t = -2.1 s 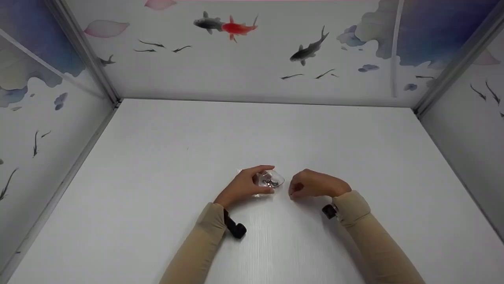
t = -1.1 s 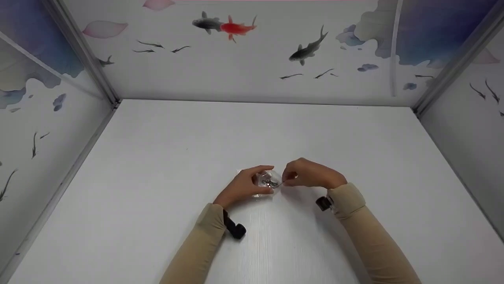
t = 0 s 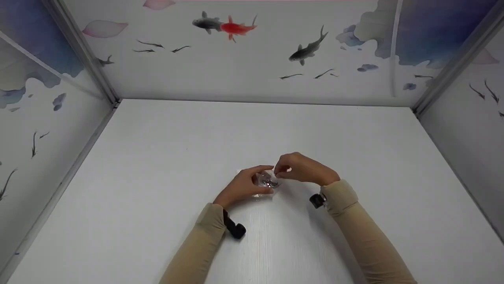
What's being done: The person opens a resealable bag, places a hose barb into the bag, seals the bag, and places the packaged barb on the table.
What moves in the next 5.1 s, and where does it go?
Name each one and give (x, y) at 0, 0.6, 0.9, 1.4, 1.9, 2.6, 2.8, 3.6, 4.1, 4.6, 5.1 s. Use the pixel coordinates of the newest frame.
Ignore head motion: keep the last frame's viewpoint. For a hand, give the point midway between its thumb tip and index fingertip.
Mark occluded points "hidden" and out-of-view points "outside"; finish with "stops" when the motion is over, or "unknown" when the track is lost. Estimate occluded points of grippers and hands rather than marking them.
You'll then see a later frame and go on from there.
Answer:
clear resealable bag of small metal parts: (267, 182) (267, 182) (266, 182) (266, 184) (267, 184) (268, 188) (271, 185) (276, 171) stops
left hand: (278, 180) (278, 180) (277, 178) (271, 165) (274, 169) (271, 167) (269, 164) (266, 153) (270, 155) stops
right hand: (279, 177) (280, 178) (281, 179) (282, 187) (281, 197) (287, 186) (290, 178) (297, 156) (302, 151) (304, 151) (301, 157)

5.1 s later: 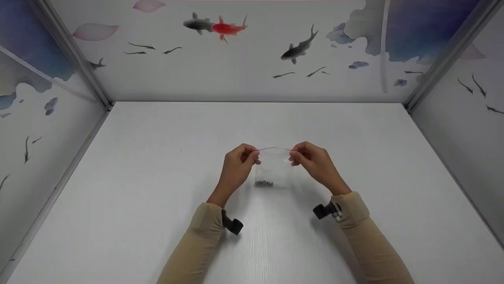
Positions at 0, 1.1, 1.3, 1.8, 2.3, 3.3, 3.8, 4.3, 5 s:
left hand: (264, 154) (269, 157) (269, 157) (270, 157) (272, 159) (275, 160) (275, 161) (273, 162) (266, 162)
right hand: (294, 155) (290, 159) (289, 159) (287, 160) (285, 162) (279, 162) (279, 161) (282, 162) (290, 162)

